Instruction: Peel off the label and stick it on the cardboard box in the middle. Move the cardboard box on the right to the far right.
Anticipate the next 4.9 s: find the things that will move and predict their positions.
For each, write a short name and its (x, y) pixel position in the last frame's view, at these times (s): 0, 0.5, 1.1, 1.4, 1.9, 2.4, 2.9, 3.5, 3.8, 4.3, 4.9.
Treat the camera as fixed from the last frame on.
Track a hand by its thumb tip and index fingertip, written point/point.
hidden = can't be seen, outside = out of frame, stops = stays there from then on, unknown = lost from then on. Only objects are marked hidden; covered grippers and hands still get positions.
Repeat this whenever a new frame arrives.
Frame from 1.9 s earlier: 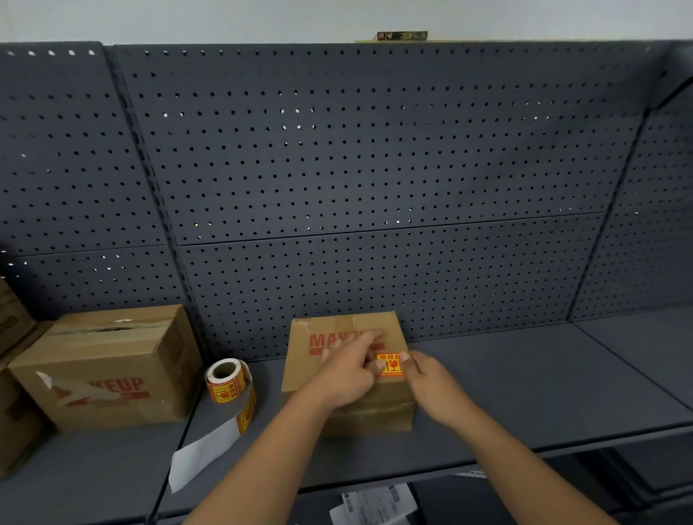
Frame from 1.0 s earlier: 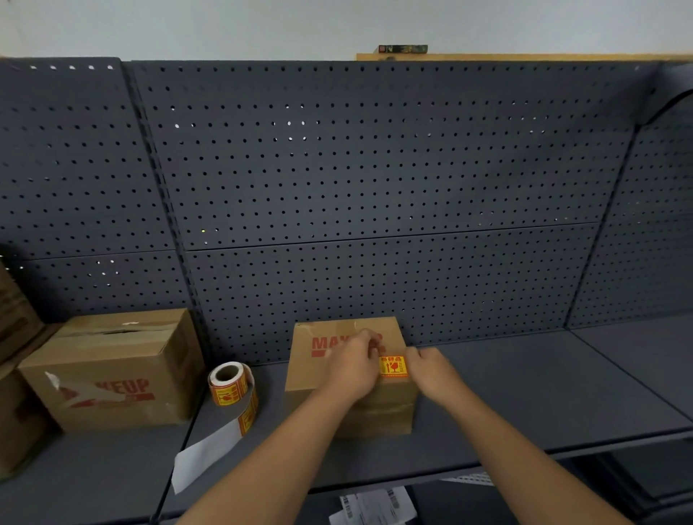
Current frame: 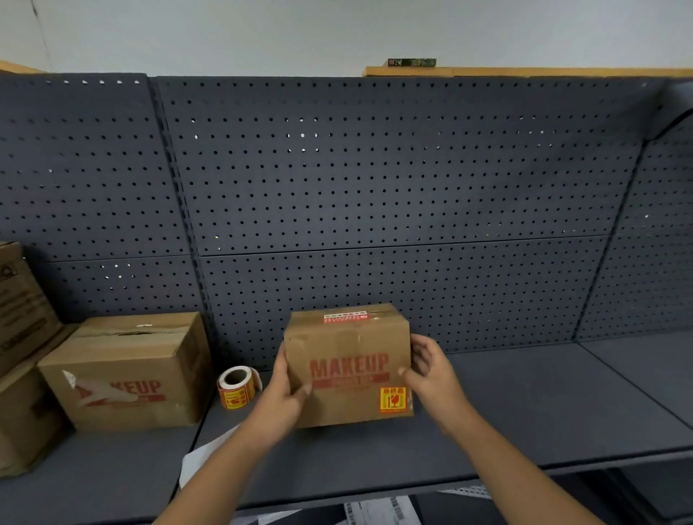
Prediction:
MAKEUP cardboard box with red and white seal: (349, 366) (357, 373) (370, 367) (401, 358) (482, 338) (523, 336) (528, 344) (525, 346) (528, 335) stops
left hand: (312, 385)/(296, 338) (303, 346)/(284, 336) (322, 332)/(319, 324) (358, 322)/(350, 315) (452, 303)/(451, 297) (513, 295)/(487, 294) (524, 303)/(507, 307) (489, 308)/(481, 288) (415, 326)/(406, 305) (286, 348)/(278, 327) (138, 373)/(136, 352)
right hand: (402, 375)/(406, 342) (413, 347)/(418, 333) (424, 326)/(407, 332) (459, 316)/(442, 322) (546, 294)/(529, 302) (587, 290)/(576, 295) (593, 298)/(587, 300) (547, 302)/(540, 283) (484, 321)/(475, 296) (368, 348)/(362, 323) (251, 361)/(250, 340)

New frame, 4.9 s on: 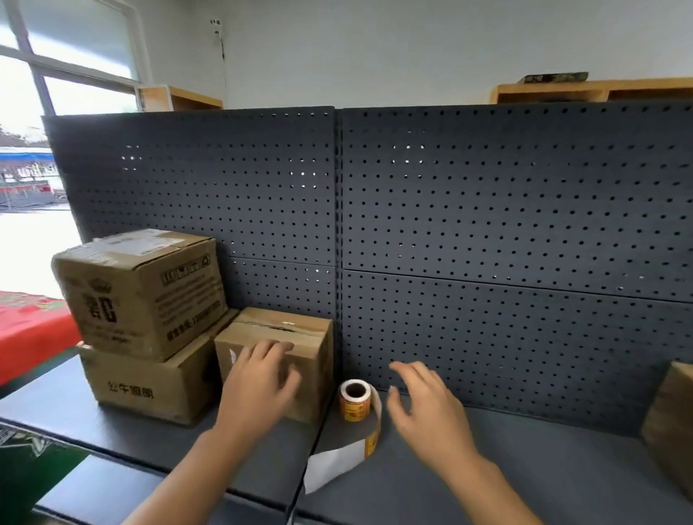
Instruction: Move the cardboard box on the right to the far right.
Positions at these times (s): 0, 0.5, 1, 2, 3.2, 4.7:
MAKEUP cardboard box with torn print: (281, 363) (281, 363) (274, 364) (330, 352) (499, 427) (501, 431)
left hand: (292, 369)/(291, 349) (238, 340)/(224, 320) (239, 328)/(230, 314) (285, 302)/(288, 294) (456, 383)/(442, 365) (454, 389)/(444, 390)
right hand: (391, 385)/(389, 363) (319, 359)/(328, 344) (314, 334)/(322, 340) (394, 315)/(381, 336) (563, 396)/(545, 403) (541, 394)/(541, 421)

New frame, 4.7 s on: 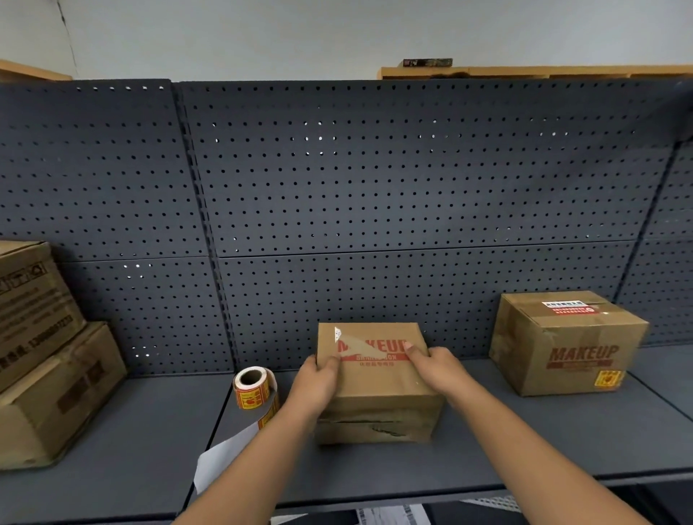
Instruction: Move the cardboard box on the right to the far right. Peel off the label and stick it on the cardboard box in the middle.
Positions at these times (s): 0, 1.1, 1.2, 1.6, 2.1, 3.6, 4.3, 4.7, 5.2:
left hand: (334, 352)/(329, 356) (277, 428)/(264, 401) (269, 433)/(261, 412) (258, 425)/(254, 433) (250, 416)/(264, 430) (252, 416)/(257, 416) (248, 416)/(250, 421) (232, 427)/(233, 423) (241, 431)/(253, 423)
right hand: (405, 340)/(410, 363) (340, 361)/(339, 347) (328, 367)/(326, 352) (284, 393)/(274, 370) (258, 420)/(248, 396) (255, 411)/(258, 413) (254, 414)/(254, 417) (269, 411)/(267, 414) (268, 419)/(255, 421)

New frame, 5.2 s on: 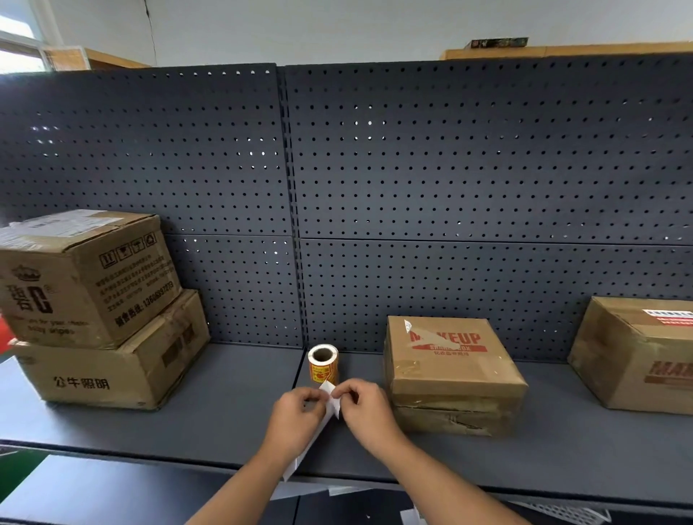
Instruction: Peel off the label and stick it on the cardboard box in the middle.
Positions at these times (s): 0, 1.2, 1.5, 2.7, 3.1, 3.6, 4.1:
yellow and red fragile label: (335, 404) (364, 353) (379, 351) (480, 348) (504, 350) (502, 363) (501, 368)
left hand: (319, 403)/(330, 398) (366, 356)/(363, 356) (370, 350)/(371, 349) (467, 339)/(466, 343) (494, 341)/(490, 341) (494, 354)/(479, 341) (493, 364)/(483, 353)
right hand: (344, 396)/(332, 396) (377, 374)/(366, 372) (385, 388)/(378, 377) (492, 346)/(501, 338) (517, 349)/(532, 342) (511, 363)/(522, 361) (511, 366)/(521, 363)

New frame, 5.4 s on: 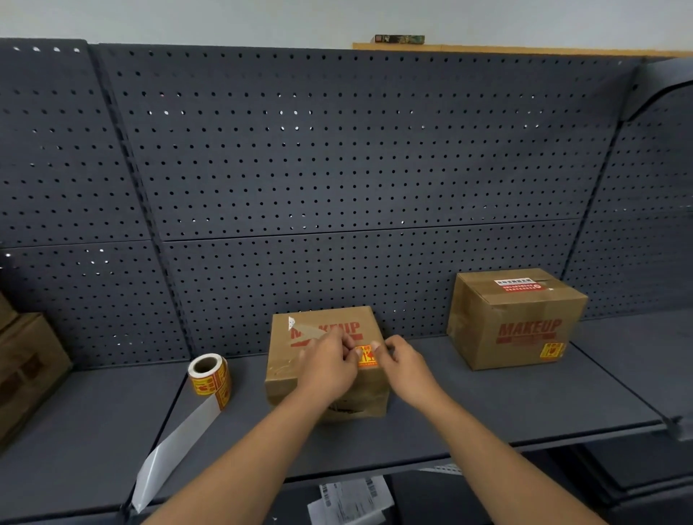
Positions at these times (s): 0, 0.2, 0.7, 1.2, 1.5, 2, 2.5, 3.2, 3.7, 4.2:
MAKEUP cardboard box with torn print: (327, 363) (327, 363) (327, 363) (327, 363) (327, 363) (327, 363) (327, 363) (326, 366) (326, 347) (320, 352)
yellow and red fragile label: (367, 355) (368, 355) (368, 355) (368, 356) (365, 356) (365, 356) (365, 356) (366, 352) (354, 319) hidden
left hand: (358, 349)/(353, 348) (356, 343)/(352, 343) (353, 330)/(349, 328) (360, 337)/(354, 321) (355, 340)/(354, 317) (355, 361)/(356, 343) (353, 363)/(351, 340) (279, 345)/(263, 325) (288, 366)/(298, 377) (285, 395)/(304, 373)
right hand: (374, 341)/(380, 355) (377, 340)/(380, 354) (374, 334)/(382, 351) (376, 335)/(380, 353) (387, 337)/(386, 357) (373, 339)/(380, 357) (372, 335)/(382, 356) (379, 336)/(375, 349) (352, 313)/(364, 304) (272, 342)/(309, 313)

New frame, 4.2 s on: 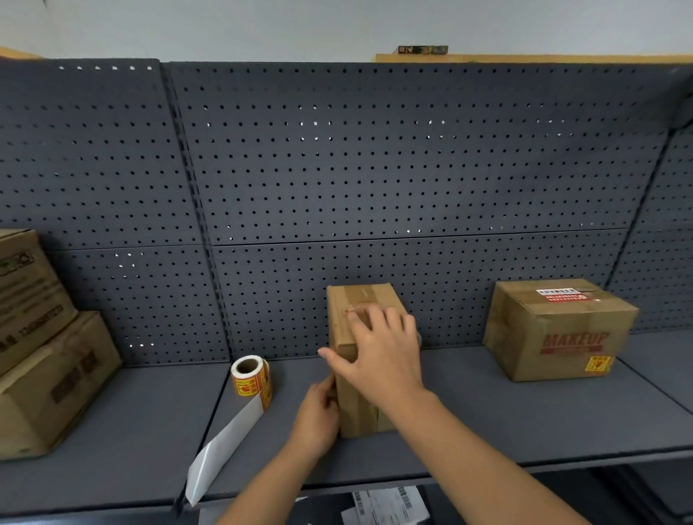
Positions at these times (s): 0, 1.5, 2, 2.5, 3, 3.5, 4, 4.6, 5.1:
MAKEUP cardboard box with torn print: (368, 357) (385, 372) stops
left hand: (329, 399)/(346, 378) (319, 401)/(334, 391) (304, 393)/(309, 371) (256, 406)/(246, 391) (238, 416)/(253, 396) (246, 411)/(261, 402) (251, 403)/(259, 401) (254, 402)/(258, 400) (233, 414)/(248, 394)
right hand: (324, 345)/(356, 318) (365, 409)/(359, 362) (353, 395)/(354, 343) (297, 380)/(290, 358) (263, 398)/(261, 404) (251, 396)/(252, 402) (262, 395)/(256, 403) (259, 397)/(255, 400) (268, 391)/(263, 399)

